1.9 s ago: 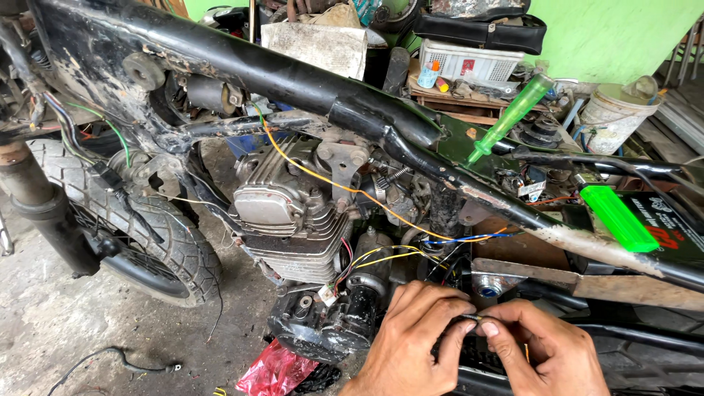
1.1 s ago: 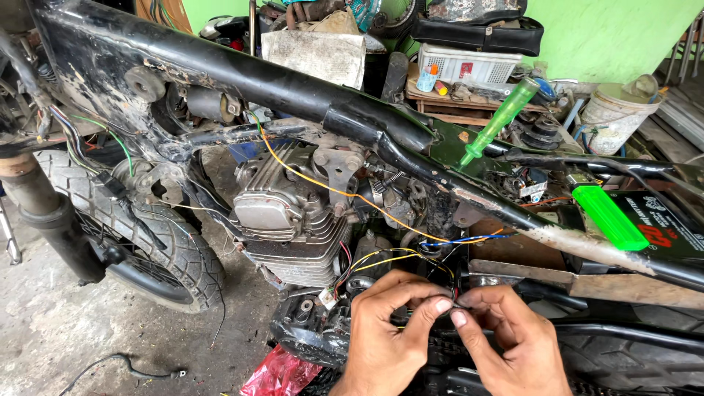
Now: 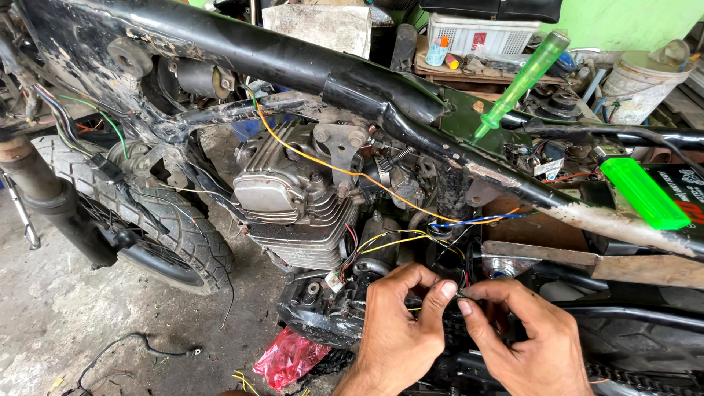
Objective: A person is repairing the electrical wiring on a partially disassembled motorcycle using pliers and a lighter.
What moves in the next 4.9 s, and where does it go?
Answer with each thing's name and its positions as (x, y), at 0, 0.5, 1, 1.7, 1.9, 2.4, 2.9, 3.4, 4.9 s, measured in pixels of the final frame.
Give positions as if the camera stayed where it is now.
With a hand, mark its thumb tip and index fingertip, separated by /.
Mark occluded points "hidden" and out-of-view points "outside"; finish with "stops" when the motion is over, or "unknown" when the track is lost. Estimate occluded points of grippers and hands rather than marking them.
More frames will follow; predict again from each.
left hand: (448, 282)/(444, 299) (450, 284)/(452, 294) (445, 285)/(447, 292) (446, 291)/(451, 296) (445, 290)/(450, 295) (445, 291)/(450, 297) (448, 289)/(452, 297) (444, 290)/(451, 293) (457, 295)/(460, 301)

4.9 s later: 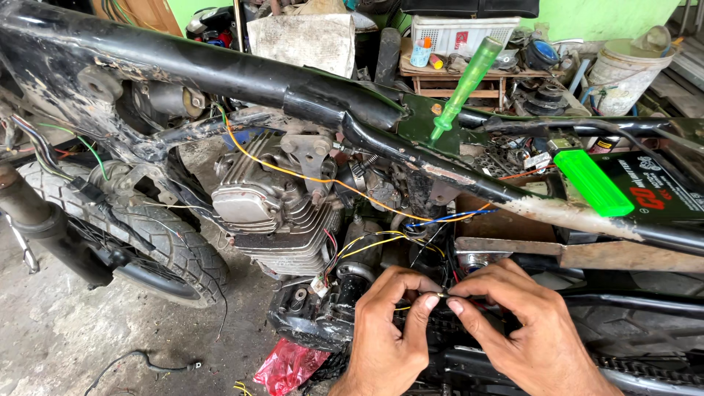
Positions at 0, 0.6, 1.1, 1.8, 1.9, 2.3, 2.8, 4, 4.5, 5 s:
green lighter: (591, 180) (591, 180) (591, 180) (658, 189) (621, 276) (532, 315) (551, 306) (474, 324) stops
thin wire with black sleeve: (443, 296) (445, 295) (446, 297) (474, 297) (475, 298) (471, 297) (469, 298) (464, 304) stops
left hand: (430, 291)/(434, 297) (424, 290)/(430, 297) (436, 296)/(440, 294) (469, 299)/(477, 273) (466, 298)/(473, 271) (464, 303)/(474, 265) (452, 297)/(461, 297) (447, 300)/(449, 292) stops
right hand: (453, 305)/(451, 300) (460, 306)/(461, 301) (456, 308)/(450, 289) (652, 204)/(674, 151) (621, 301)/(594, 271) (494, 301)/(491, 301) (522, 301)/(508, 281) (489, 303)/(458, 324) (496, 305)/(469, 326) (495, 303)/(463, 323)

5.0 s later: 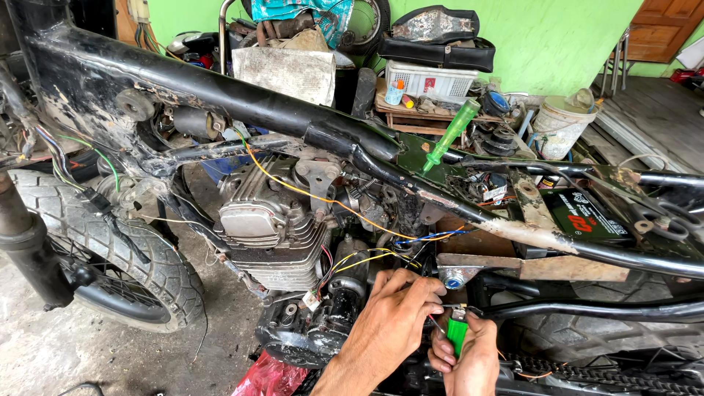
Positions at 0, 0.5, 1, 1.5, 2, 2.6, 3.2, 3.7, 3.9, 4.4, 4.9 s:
green lighter: (456, 331) (485, 318) (477, 326) (451, 327) (448, 324) (452, 327) (457, 324) (452, 332) (486, 343) outside (553, 209)
thin wire with black sleeve: (452, 306) (448, 307) (446, 295) (447, 297) (447, 301) (447, 302) (446, 302) (449, 312) (447, 322) (428, 315) (417, 306)
left hand: (434, 303)/(437, 293) (435, 305)/(438, 291) (428, 297)/(429, 293) (421, 300)/(431, 294) (423, 302)/(430, 297) (418, 307)/(428, 297) (421, 305)/(428, 300) (425, 309)/(432, 305) (433, 325)/(438, 315) (423, 309)/(415, 294) (414, 293)/(416, 303)
right hand: (470, 312)/(444, 331) (464, 300)/(468, 333) (488, 308)/(450, 308) (464, 299)/(445, 337) (458, 306)/(440, 335) (466, 311)/(442, 334) (469, 308)/(448, 335) (464, 313)/(439, 340) (508, 329)/(466, 342) (696, 281)/outside (534, 208)/(569, 202)

